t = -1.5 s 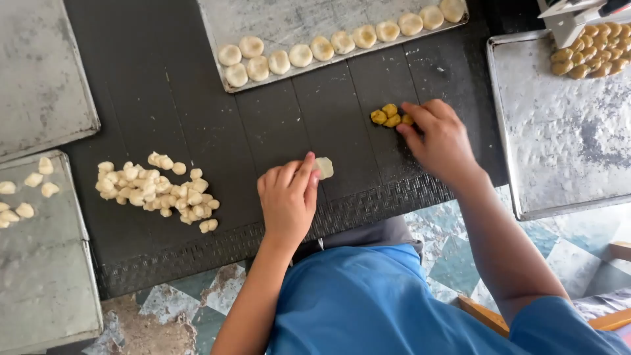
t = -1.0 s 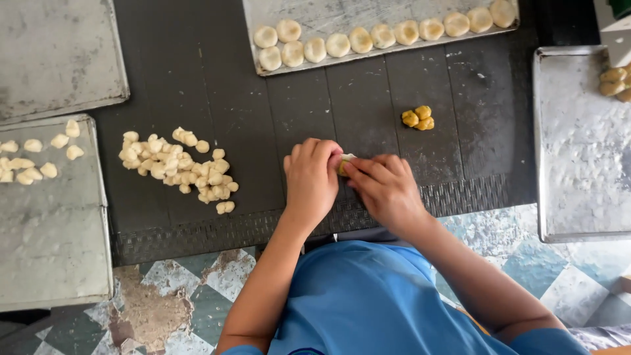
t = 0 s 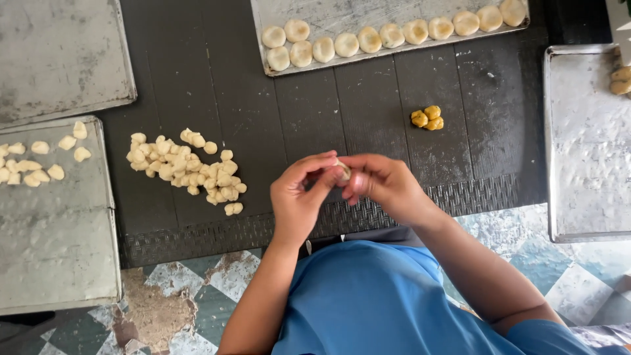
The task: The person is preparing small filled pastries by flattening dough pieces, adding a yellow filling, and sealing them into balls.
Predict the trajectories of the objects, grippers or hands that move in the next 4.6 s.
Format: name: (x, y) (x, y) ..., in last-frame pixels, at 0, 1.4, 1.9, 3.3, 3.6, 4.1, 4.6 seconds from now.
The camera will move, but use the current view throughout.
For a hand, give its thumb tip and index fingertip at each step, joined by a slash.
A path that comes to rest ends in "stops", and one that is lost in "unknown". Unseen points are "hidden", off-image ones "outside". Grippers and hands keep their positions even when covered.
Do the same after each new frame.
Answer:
pale dough piece: (341, 174) (339, 176) (239, 92) stops
pale dough piece: hidden hidden (273, 159) (329, 168) (328, 168) (330, 180) (328, 171)
yellow filling ball: hidden hidden hidden (341, 166) (330, 172) (328, 188) hidden
left hand: (344, 173)/(336, 158) (233, 163)/(225, 156) (267, 171)/(257, 158) (326, 167)/(323, 166) (323, 175)/(320, 172) (323, 188)/(317, 174) (328, 182)/(325, 172)
right hand: (347, 180)/(341, 165) (333, 180)/(329, 170) (271, 164)/(271, 156) (335, 174)/(341, 155) (338, 175)/(335, 167) (325, 188)/(328, 174) (328, 178)/(327, 166)

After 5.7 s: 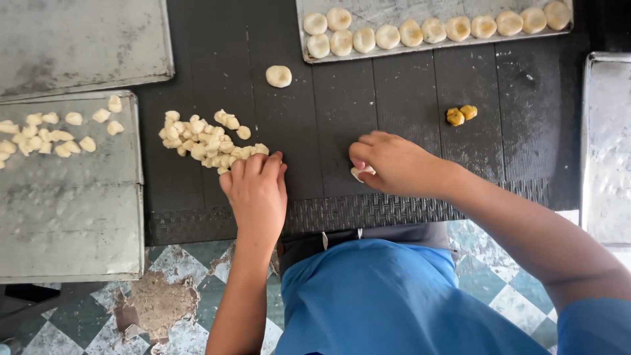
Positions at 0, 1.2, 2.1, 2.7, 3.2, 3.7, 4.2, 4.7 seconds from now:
pale dough piece: (362, 173) (312, 94) stops
pale dough piece: hidden (355, 159) (350, 162) (370, 169) (357, 169) (359, 172) (365, 177) (337, 90)
yellow filling ball: (468, 112) hidden (358, 164) hidden hidden hidden hidden hidden
left hand: (286, 164)/(280, 157) (372, 194)/(362, 153) (360, 173)/(353, 158) (383, 176)/(372, 157) (367, 180)/(366, 167) (354, 177)/(347, 150) (273, 195)/(265, 189) (305, 186)/(308, 176)
right hand: (362, 176)/(360, 165) (453, 119)/(442, 88) (355, 165)/(358, 149) (371, 167)/(372, 158) (370, 161)/(365, 157) (355, 178)/(360, 146) (368, 182)/(364, 169) (327, 182)/(321, 165)

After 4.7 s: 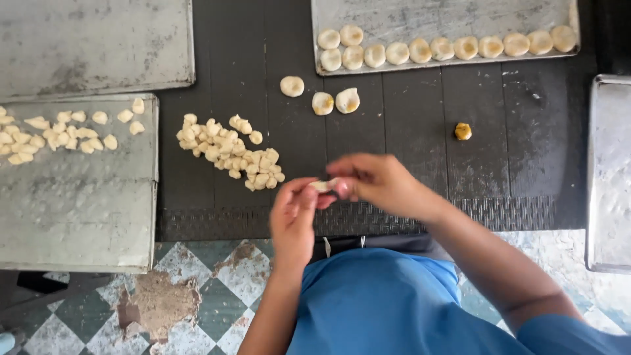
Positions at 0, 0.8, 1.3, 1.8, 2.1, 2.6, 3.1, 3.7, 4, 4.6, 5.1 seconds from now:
pale dough piece: (323, 185) (366, 187) (348, 207) (371, 162) (375, 163) (374, 179) (366, 188) (366, 184) (365, 183) (365, 193) (370, 189)
yellow filling ball: (462, 131) (462, 131) (462, 131) (462, 131) (462, 131) (462, 131) (462, 131) (465, 133) (398, 169) (374, 191) hidden
left hand: (312, 190)/(316, 181) (373, 204)/(366, 176) (330, 204)/(331, 198) (247, 179)/(242, 170) (251, 168)/(251, 163) (342, 172)/(348, 159) (375, 218)/(366, 178) (375, 210)/(370, 183) (367, 183)/(366, 178) (370, 191)/(368, 183) (377, 192)/(368, 174)
right hand: (334, 187)/(328, 171) (368, 190)/(368, 173) (353, 210)/(349, 204) (373, 167)/(364, 159) (376, 168)/(379, 140) (373, 188)/(376, 176) (370, 205)/(368, 177) (459, 143)/(465, 122) (395, 176)/(405, 164) (373, 189)/(375, 186) (373, 184)/(373, 178)

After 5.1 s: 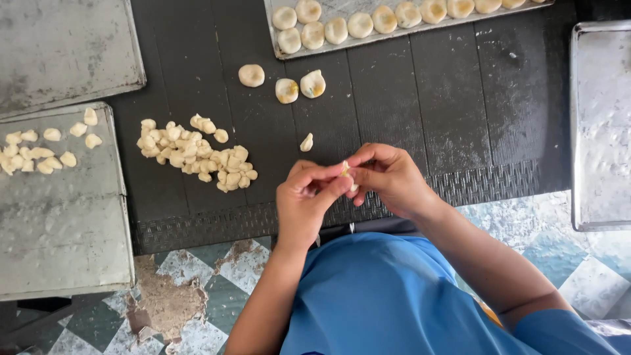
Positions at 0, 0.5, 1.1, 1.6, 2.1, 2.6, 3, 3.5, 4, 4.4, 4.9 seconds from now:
pale dough piece: (348, 177) (344, 172) (350, 174) (348, 183) (351, 80) stops
pale dough piece: (307, 143) (307, 143) (307, 143) (318, 149) (330, 155) (344, 158) (352, 160) stops
metal baking tray: (602, 126) (602, 126) (602, 126) (602, 126) (602, 126) (602, 126) (602, 126) outside (585, 236) (580, 225) (618, 237)
pile of yellow filling balls: outside outside outside outside outside outside outside outside (469, 128) (459, 149) (482, 134)
left hand: (349, 182)/(338, 164) (351, 182)/(346, 172) (351, 186)/(341, 172) (312, 147)/(311, 139) (337, 164)/(320, 139) (353, 185)/(341, 156) (342, 182)/(341, 169) (498, 228)/(503, 220) (615, 209)/(623, 172) (539, 178)/(544, 164) (598, 191)/(578, 134)
right hand: (345, 173)/(345, 167) (352, 166)/(346, 161) (351, 175)/(347, 150) (350, 188)/(349, 175) (334, 154)/(333, 148) (350, 178)/(347, 150) (543, 232)/(540, 234) (622, 231)/(625, 221) (567, 328)/(543, 307) (569, 319)/(556, 317) (616, 333)/(597, 315)

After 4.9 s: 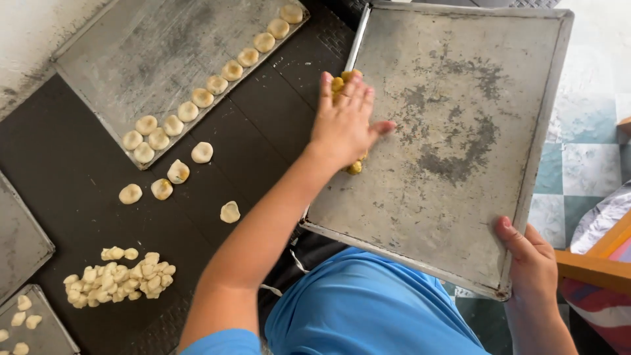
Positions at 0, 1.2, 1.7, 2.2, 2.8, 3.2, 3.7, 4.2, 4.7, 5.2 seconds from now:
pale dough piece: (230, 212) (230, 212) (230, 212) (230, 212) (229, 213) (224, 213) (215, 220) (225, 219) (229, 219) (242, 219)
yellow filling ball: hidden hidden hidden hidden (277, 158) (219, 217) (205, 221) hidden hidden hidden
metal baking tray: (439, 146) (504, 130) (513, 34) (478, 15) (272, 53) stops
pile of yellow filling balls: (347, 120) (303, 120) stops
left hand: (397, 124)/(374, 88) (305, 134)/(305, 114) (216, 232)/(210, 223) (250, 231)/(223, 207) (234, 219)/(223, 207) (219, 217)/(214, 216) (204, 231)/(193, 220) (209, 228)/(202, 223) (227, 226)/(189, 210) (164, 243)/(154, 234)
right hand: (502, 220)/(493, 211) (574, 204)/(554, 201) (546, 75)/(541, 87) (523, 70)/(523, 73) (279, 168)/(271, 155) (217, 220)/(217, 211) (207, 226)/(203, 213) (217, 228)/(213, 216) (212, 223)/(210, 207) (230, 228)/(216, 210)

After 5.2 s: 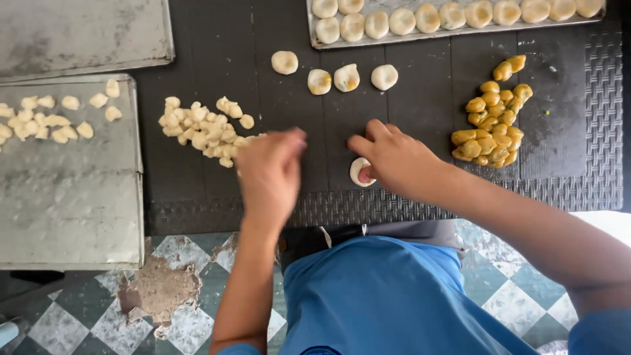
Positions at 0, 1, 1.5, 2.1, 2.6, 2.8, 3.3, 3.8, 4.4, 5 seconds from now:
pale dough piece: (362, 172) (432, 64) stops
pale dough piece: (246, 121) (377, 158) (378, 160) (378, 161) (380, 171) (380, 166) (365, 165) (363, 169) (375, 161) (428, 98)
pale dough piece: hidden hidden hidden hidden hidden hidden hidden hidden (236, 117) (334, 162)
yellow filling ball: (516, 63) (516, 63) (450, 112) (375, 167) (383, 174) (380, 168) hidden hidden hidden hidden
left hand: (300, 147)/(301, 134) (381, 189)/(377, 152) (386, 206)/(389, 165) (372, 160)/(369, 158) (378, 173)/(379, 162) (382, 175)/(376, 155) (369, 174)/(369, 166) (338, 165)/(344, 157) (235, 125)/(237, 113) (348, 166)/(347, 151)
right hand: (362, 178)/(361, 151) (373, 178)/(374, 160) (533, 90)/(504, 51) (379, 179)/(382, 174) (379, 178)/(384, 160) (380, 165)/(382, 156) (377, 161)/(371, 158) (359, 172)/(365, 143) (381, 166)/(386, 160) (384, 151)/(388, 132)

